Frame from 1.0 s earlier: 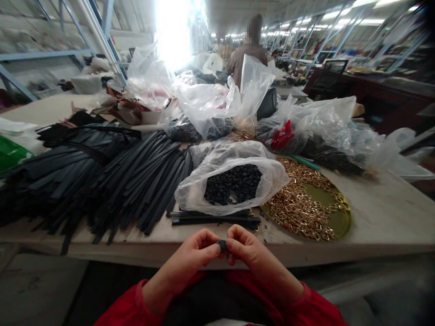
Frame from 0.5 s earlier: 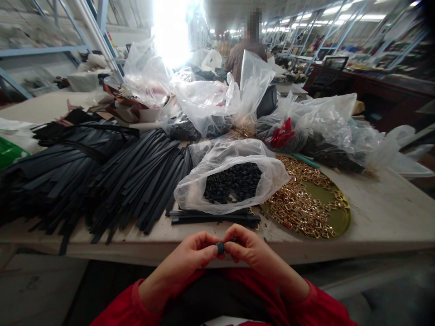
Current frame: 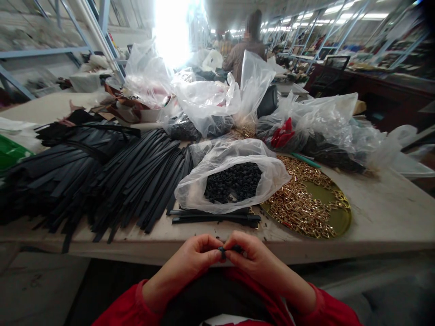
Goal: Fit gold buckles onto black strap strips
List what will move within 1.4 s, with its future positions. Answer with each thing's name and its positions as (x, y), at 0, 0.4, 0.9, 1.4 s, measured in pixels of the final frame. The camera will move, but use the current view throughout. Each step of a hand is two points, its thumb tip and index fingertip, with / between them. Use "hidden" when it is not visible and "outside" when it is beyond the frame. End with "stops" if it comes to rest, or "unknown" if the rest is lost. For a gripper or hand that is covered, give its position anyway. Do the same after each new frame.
black strap with gold buckle: (222, 251) (225, 255) (202, 242) (214, 217)
left hand: (226, 254)/(224, 251) (228, 261)/(226, 258) (228, 243)/(225, 240) (221, 223)/(222, 205)
right hand: (227, 253)/(227, 257) (229, 255)/(231, 262) (237, 239)/(234, 239) (241, 216)/(242, 208)

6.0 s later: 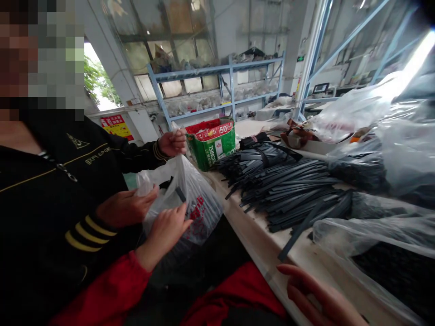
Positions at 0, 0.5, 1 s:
white plastic bag with red print: (182, 206) (244, 173) (315, 197)
left hand: (188, 221)/(185, 206) (273, 201)/(287, 182) (322, 244)/(336, 234)
right hand: (291, 289)/(277, 271) (313, 224)/(305, 202) (323, 235)/(320, 219)

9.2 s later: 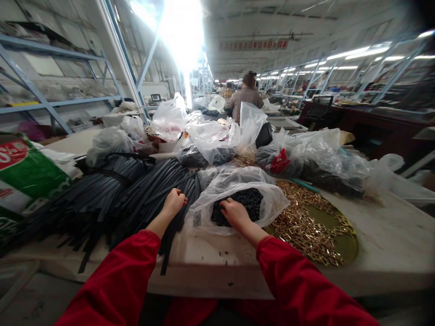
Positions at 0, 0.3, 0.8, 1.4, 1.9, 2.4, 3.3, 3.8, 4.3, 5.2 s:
black strap strip: (170, 235) (199, 258) (224, 266) (227, 275) (233, 280) (227, 279) (233, 273) (236, 276) (237, 270) (236, 248)
small black keeper loop: hidden hidden (245, 241) (243, 251) (247, 254) (246, 252) (239, 260) (238, 269) (236, 265) hidden
left hand: (187, 194)/(186, 192) (211, 241)/(216, 237) (230, 259)/(238, 256) (232, 268)/(241, 267) (237, 277)/(247, 276) (232, 259)/(241, 270) (233, 265)/(236, 277) (237, 274)/(237, 290) (237, 270)/(238, 285) (241, 245)/(240, 258)
right hand: (223, 210)/(222, 208) (228, 216)/(229, 216) (244, 241)/(245, 238) (244, 248)/(244, 246) (249, 252)/(248, 251) (248, 249)/(249, 251) (243, 260)/(242, 255) (239, 272)/(238, 269) (239, 268)/(238, 266) (253, 251)/(245, 252)

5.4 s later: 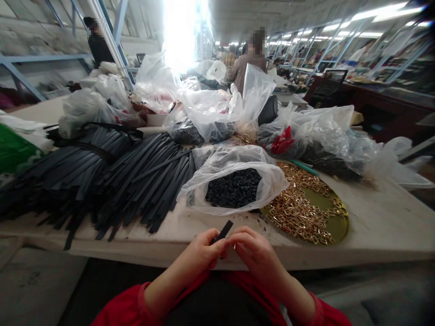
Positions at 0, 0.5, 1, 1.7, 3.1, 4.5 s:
gold buckle: (232, 244) (226, 240) (230, 237) (222, 242) hidden hidden
small black keeper loop: hidden hidden hidden hidden (233, 196) (223, 239)
left hand: (233, 240)/(227, 249) (224, 243)/(223, 249) (223, 247)/(226, 256) (224, 247)/(228, 257) (223, 231)/(226, 231) (222, 243)/(222, 252)
right hand: (237, 244)/(227, 246) (225, 250)/(224, 232) (232, 237)/(232, 233) (225, 242)/(224, 241) (232, 197)/(232, 202) (226, 240)/(218, 239)

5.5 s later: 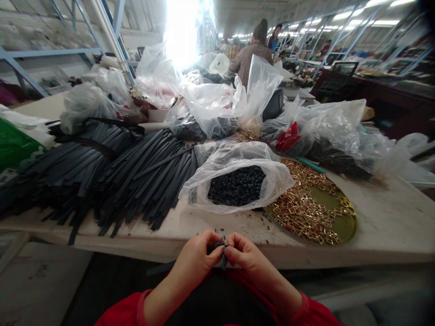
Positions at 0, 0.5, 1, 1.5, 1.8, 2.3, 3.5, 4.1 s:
black strap strip: (217, 247) (219, 252) (225, 250) (226, 262) (226, 268) (228, 271) (225, 268) (226, 245)
gold buckle: hidden hidden (242, 245) (243, 253) (244, 258) hidden (231, 260) hidden
small black keeper loop: (225, 246) (226, 251) (226, 250) (226, 263) (227, 269) (228, 272) (230, 270) (231, 245)
left hand: (223, 247)/(221, 247) (230, 255)/(228, 255) (229, 255)/(228, 256) (230, 267)/(228, 263) (229, 276)/(230, 268) (233, 271)/(230, 275) (225, 275)/(223, 285) (229, 250)/(229, 256)
right hand: (228, 250)/(234, 251) (231, 240)/(240, 248) (229, 245)/(232, 244) (233, 264)/(232, 268) (229, 263)/(233, 262) (231, 269)/(234, 272) (235, 267)/(230, 262) (236, 248)/(228, 242)

